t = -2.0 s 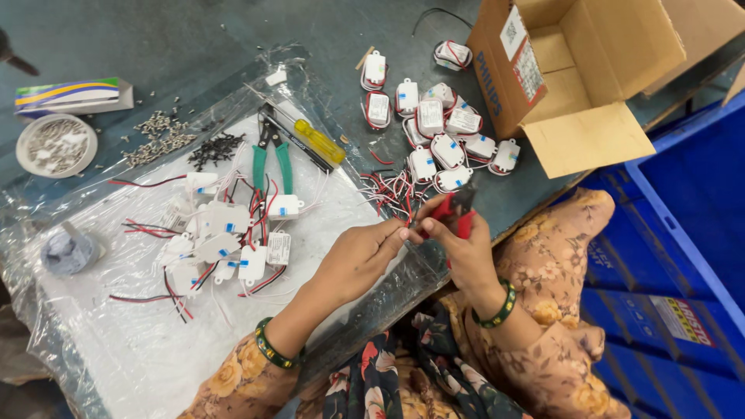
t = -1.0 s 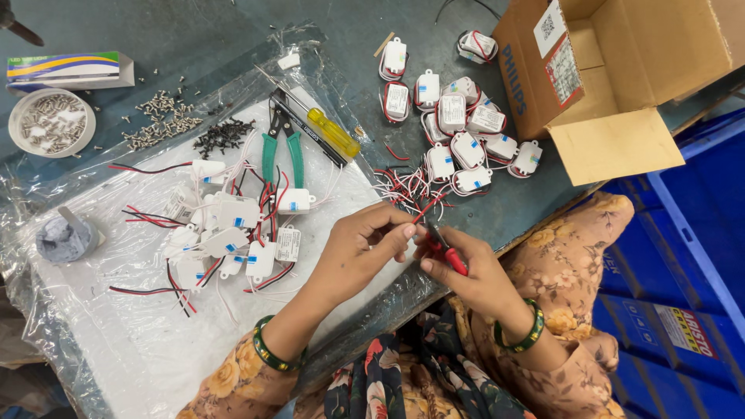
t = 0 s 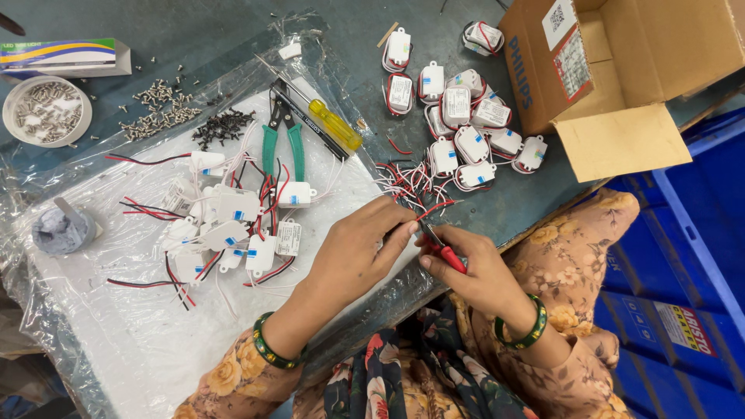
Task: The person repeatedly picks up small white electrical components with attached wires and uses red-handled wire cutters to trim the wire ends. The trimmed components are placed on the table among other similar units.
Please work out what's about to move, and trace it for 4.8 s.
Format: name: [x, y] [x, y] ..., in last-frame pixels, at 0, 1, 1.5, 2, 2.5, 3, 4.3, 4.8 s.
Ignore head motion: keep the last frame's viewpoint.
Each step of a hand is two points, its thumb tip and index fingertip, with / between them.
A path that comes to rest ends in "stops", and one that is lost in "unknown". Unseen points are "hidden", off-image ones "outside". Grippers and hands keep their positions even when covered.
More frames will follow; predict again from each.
red-handled wire cutters: [438, 246] [425, 225] [450, 224] [468, 228] [476, 232] [484, 236] [474, 210] [510, 195]
white wired component: hidden hidden [370, 232] [238, 111] [258, 142] [260, 157] stops
white wired component: [442, 157] [442, 157] [442, 157] [442, 157] [442, 157] [453, 159] [420, 208] [444, 234]
left hand: [412, 227]/[413, 221] [400, 198]/[398, 199] [369, 178]/[386, 187] [145, 133]/[165, 129] [276, 164]/[257, 139] [458, 178]/[461, 138] [425, 237]/[420, 193] [424, 238]/[431, 204]
right hand: [425, 262]/[424, 242] [412, 246]/[424, 254] [439, 237]/[426, 240] [461, 245]/[442, 243] [470, 251]/[451, 248] [477, 254]/[456, 249] [438, 218]/[450, 206] [474, 207]/[482, 195]

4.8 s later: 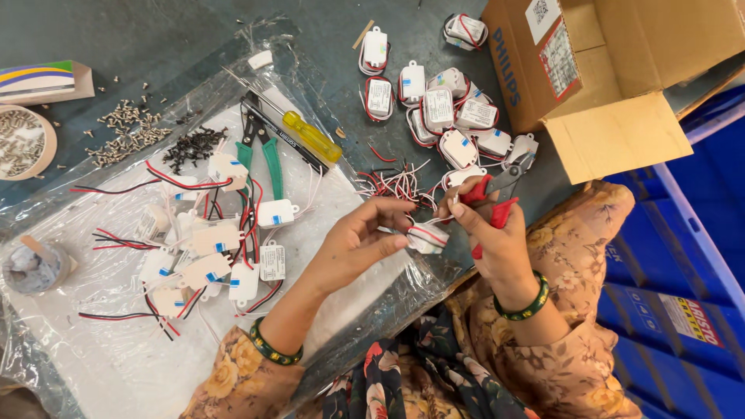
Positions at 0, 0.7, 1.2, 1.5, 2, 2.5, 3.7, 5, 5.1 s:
red-handled wire cutters: [492, 194] [502, 196] [616, 186] [620, 189] [460, 210] [470, 201] [422, 234] [457, 231] [458, 227]
white wired component: [426, 237] [438, 249] [463, 185] [456, 187] hidden hidden hidden hidden hidden
left hand: [405, 244]/[412, 207] [425, 261]/[420, 243] [338, 183]/[329, 179] [325, 191]/[321, 191] [392, 250]/[384, 215] [411, 239]/[404, 232] [380, 210]/[378, 210] [385, 241]/[393, 220] [435, 238]/[440, 221]
right hand: [457, 209]/[464, 195] [469, 203]/[477, 187] [582, 173]/[601, 165] [587, 177]/[608, 167] [424, 223]/[433, 209] [440, 204]/[446, 190] [413, 250]/[423, 240] [435, 250]/[435, 247] [441, 244]/[438, 238]

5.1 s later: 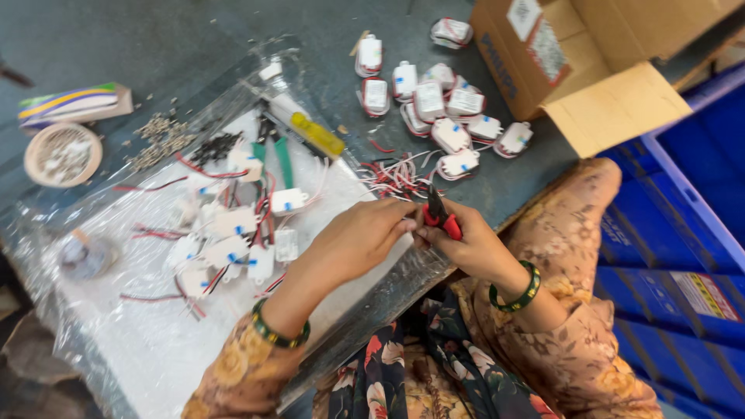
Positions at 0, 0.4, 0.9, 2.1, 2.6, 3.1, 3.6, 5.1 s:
red-handled wire cutters: [438, 213] [455, 190] [432, 220] [407, 224] [498, 187] [533, 181] [499, 187] [464, 228]
white wired component: hidden [362, 264] [377, 262] [360, 260] [293, 279] [289, 281] stops
white wired component: [458, 164] [458, 164] [458, 164] [458, 164] [458, 164] [449, 162] [431, 210] [391, 218]
left hand: [411, 221]/[416, 207] [400, 224]/[397, 226] [368, 208]/[378, 208] [367, 210]/[374, 204] [267, 230]/[263, 213] [448, 189]/[457, 154] [433, 199]/[432, 193] [321, 172]/[330, 161]
right hand: [423, 230]/[420, 225] [430, 208]/[433, 200] [420, 240]/[411, 221] [401, 243]/[409, 235] [481, 196]/[471, 189] [512, 184]/[511, 174] [465, 197]/[478, 185] [443, 247]/[445, 235]

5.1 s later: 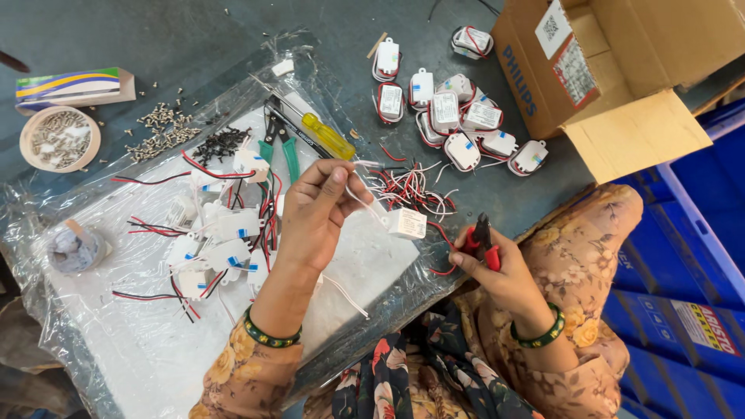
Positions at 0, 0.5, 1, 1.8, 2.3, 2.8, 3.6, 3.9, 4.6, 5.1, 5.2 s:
red-handled wire cutters: [481, 241] [419, 293] [391, 318] [437, 250] [441, 246] [443, 245] [431, 234] [427, 218] [442, 209] [426, 214] [422, 211]
white wired component: [407, 223] [370, 238] [355, 243] hidden hidden hidden [382, 264] [378, 252] [373, 248] stops
left hand: [343, 171]/[353, 160] [337, 174]/[322, 147] [346, 177]/[332, 160] [402, 224]/[397, 213] [408, 226]/[406, 210] [409, 224]/[412, 221] [402, 219]/[404, 212] [377, 185]/[398, 189] [394, 198]/[406, 193] [393, 196]/[397, 193] [390, 192]/[394, 189]
right hand: [457, 259]/[460, 247] [398, 303]/[401, 294] [386, 323]/[381, 302] [431, 274]/[416, 255] [432, 269]/[417, 245] [433, 268]/[421, 238] [415, 249]/[422, 259] [415, 229]/[420, 242] [430, 216]/[433, 227] [412, 226]/[426, 242] [409, 220]/[425, 236]

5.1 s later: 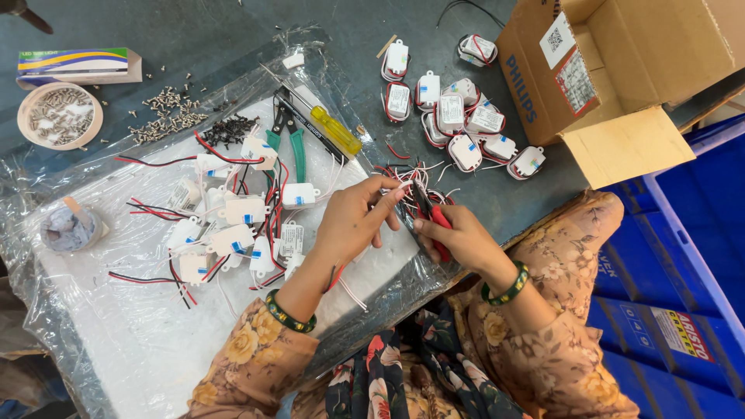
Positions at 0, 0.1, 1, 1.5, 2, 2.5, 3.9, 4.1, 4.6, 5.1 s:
red-handled wire cutters: [430, 213] [425, 210] [495, 227] [467, 232] [438, 224] [439, 226] [498, 227] [496, 229] [513, 219] [527, 215]
white wired component: [374, 241] [373, 240] [368, 234] hidden hidden hidden [274, 146] [299, 175] stops
white wired component: [476, 50] [476, 50] [476, 50] [476, 50] [476, 50] [476, 50] [476, 50] [476, 50] [491, 44] [463, 83]
left hand: [401, 192]/[403, 190] [398, 188]/[400, 186] [359, 285]/[354, 266] [410, 180]/[414, 184] [418, 202]/[416, 201] [415, 207]/[410, 206] [279, 202]/[285, 185] [320, 230]/[306, 201] [492, 52]/[511, 31] [509, 105]/[504, 61]
right hand: [416, 224]/[428, 240] [413, 218]/[428, 235] [481, 241]/[471, 234] [453, 250]/[448, 242] [427, 241]/[429, 222] [426, 241]/[431, 219] [481, 238]/[480, 224] [479, 242]/[481, 226] [497, 227]/[495, 226] [505, 223]/[506, 216]

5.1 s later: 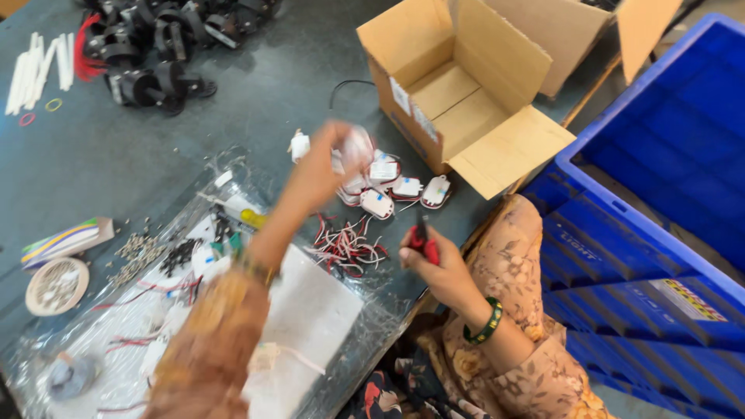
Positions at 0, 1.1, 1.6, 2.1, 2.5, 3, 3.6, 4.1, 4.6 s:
red-handled wire cutters: [421, 241] [420, 267] [419, 255] [396, 265] [411, 250] [460, 231] [506, 217] [430, 257] [379, 264]
white wired component: [355, 149] [375, 284] [391, 269] [370, 293] [351, 271] [367, 265] [404, 252] [336, 289] hidden
left hand: [369, 160]/[353, 130] [358, 299]/[332, 267] [349, 297]/[339, 272] [360, 305]/[345, 264] [335, 282]/[343, 265] [322, 280]/[330, 265] [307, 291]/[316, 281] [222, 318]/[220, 319] [343, 305]/[333, 269]
right hand: [403, 254]/[406, 246] [388, 274]/[397, 262] [393, 260]/[406, 244] [374, 276]/[382, 260] [388, 259]/[394, 245] [425, 235]/[440, 221] [468, 217]/[485, 207] [406, 265]/[409, 254] [363, 272]/[366, 266]

